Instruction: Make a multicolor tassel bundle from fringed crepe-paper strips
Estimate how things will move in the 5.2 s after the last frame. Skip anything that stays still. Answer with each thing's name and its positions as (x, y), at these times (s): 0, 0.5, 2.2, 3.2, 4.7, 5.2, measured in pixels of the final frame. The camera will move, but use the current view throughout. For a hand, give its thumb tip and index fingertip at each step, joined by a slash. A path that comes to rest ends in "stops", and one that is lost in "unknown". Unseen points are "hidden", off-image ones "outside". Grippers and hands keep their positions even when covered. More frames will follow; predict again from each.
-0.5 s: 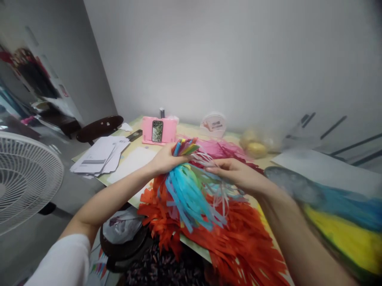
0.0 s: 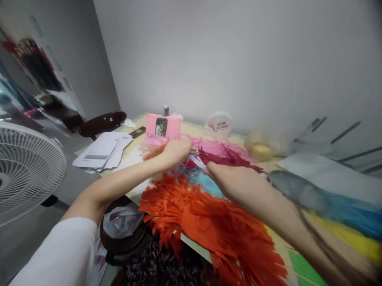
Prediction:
multicolor crepe-paper tassel bundle: (170, 155) (184, 188) (162, 178) (157, 177) (155, 172) (155, 172)
thin white ribbon strands: (198, 162) (191, 159) (159, 149) (158, 159) hidden hidden
white packaging envelope with tassel picture: (98, 151) (98, 151) (98, 151) (98, 151) (195, 225) (195, 231)
left hand: (187, 153)/(189, 151) (188, 166)/(190, 165) (162, 155)/(162, 156) (148, 166)/(147, 163) (175, 194)/(174, 180) (187, 208)/(167, 203)
right hand: (210, 170)/(216, 178) (203, 177)/(199, 179) (157, 168)/(159, 162) (156, 180)/(159, 173) (217, 227)/(213, 221) unknown

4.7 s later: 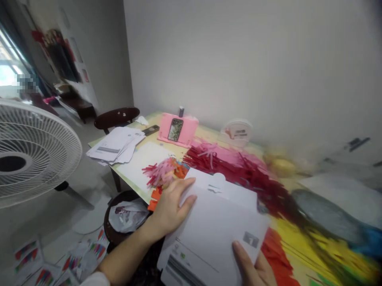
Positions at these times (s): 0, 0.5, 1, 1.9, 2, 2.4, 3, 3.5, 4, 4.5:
white packaging envelope with tassel picture: (212, 234) (214, 241) (217, 236) (207, 222) (215, 225) (211, 218) (206, 234) (211, 238) (209, 242) (206, 254)
left hand: (193, 199)/(193, 183) (207, 215)/(183, 206) (204, 213)/(195, 202) (189, 191)/(187, 201) (191, 194)/(190, 205) (187, 197)/(187, 210) (195, 199)/(188, 193) (197, 195)/(189, 196) (196, 200)/(189, 195) (196, 208)/(198, 209)

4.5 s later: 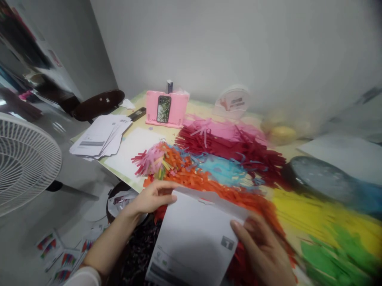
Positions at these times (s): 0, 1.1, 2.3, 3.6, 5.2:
white packaging envelope with tassel picture: (196, 242) (183, 255) (186, 254) hidden (193, 233)
left hand: (182, 200)/(185, 198) (190, 219)/(188, 216) (196, 212)/(198, 210) (123, 195)/(122, 197) (190, 213)/(187, 211)
right hand: (230, 221)/(228, 212) (207, 223)/(201, 225) (209, 214)/(200, 210) unknown

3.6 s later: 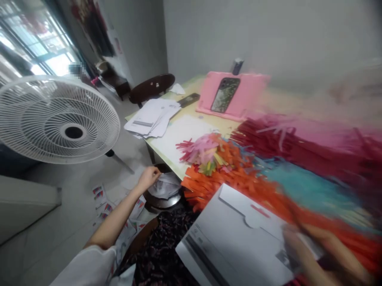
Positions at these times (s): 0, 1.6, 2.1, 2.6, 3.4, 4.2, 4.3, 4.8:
white packaging envelope with tassel picture: hidden (252, 237) (249, 229) (213, 209) (208, 202) (159, 195) (154, 190) (148, 185)
left hand: (161, 172)/(160, 173) (254, 214)/(244, 210) (247, 199)/(237, 197) (245, 193)/(243, 186) (224, 174)/(214, 175) (166, 173)/(166, 178) (160, 172)/(162, 176) (150, 163)/(150, 170)

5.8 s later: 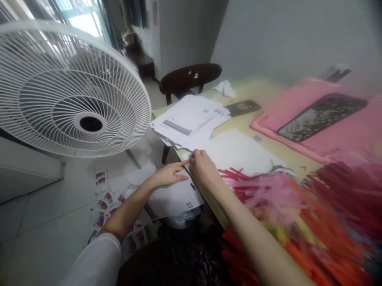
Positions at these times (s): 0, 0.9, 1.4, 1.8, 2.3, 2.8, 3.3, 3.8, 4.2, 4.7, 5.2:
multicolor crepe-paper tassel bundle: (284, 207) (284, 207) (284, 207) (284, 207) (284, 207) (284, 207) (252, 191) (292, 237) (243, 245) (243, 252) (236, 232)
thin white ribbon strands: hidden hidden hidden hidden hidden hidden (276, 167) (337, 195) (254, 209) (248, 207) hidden
white packaging envelope with tassel picture: (174, 195) (200, 241) outside outside outside (203, 184) (202, 174) (222, 171) (223, 165) (231, 164) (248, 177)
left hand: (188, 178)/(180, 181) (188, 180)/(188, 178) (260, 235)/(259, 223) (276, 243)/(267, 228) (204, 183)/(193, 170) (195, 180)/(186, 163) (190, 164)/(181, 150) (226, 194)/(223, 170) (219, 198)/(225, 187) (228, 191)/(234, 185) (243, 205)/(253, 200)
right hand: (194, 161)/(190, 158) (245, 218)/(260, 204) (313, 282)/(342, 274) outside/(352, 279) outside/(266, 250) (253, 175)/(259, 157) (271, 190)/(275, 170) (328, 245)/(362, 220) (270, 250)/(262, 218) (272, 244)/(238, 210) (260, 223)/(245, 199)

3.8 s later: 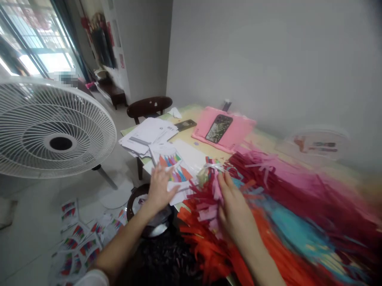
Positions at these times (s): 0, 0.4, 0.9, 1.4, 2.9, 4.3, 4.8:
multicolor crepe-paper tassel bundle: (210, 200) (194, 223) (194, 228) (185, 212) (215, 185) (330, 270) (309, 268)
thin white ribbon strands: (216, 166) (194, 191) (190, 191) hidden hidden hidden hidden
white packaging envelope with tassel picture: (172, 168) (174, 165) (176, 162) (182, 167) (198, 169) outside outside
left hand: (177, 184)/(173, 167) (175, 190)/(179, 181) (176, 181)/(180, 177) (182, 186)/(188, 182) (190, 179)/(197, 173) outside/(231, 263) outside/(228, 262)
right hand: (223, 198)/(220, 173) (208, 219)/(196, 195) (205, 211)/(186, 195) (194, 197)/(186, 184) (224, 207)/(223, 194) outside unknown

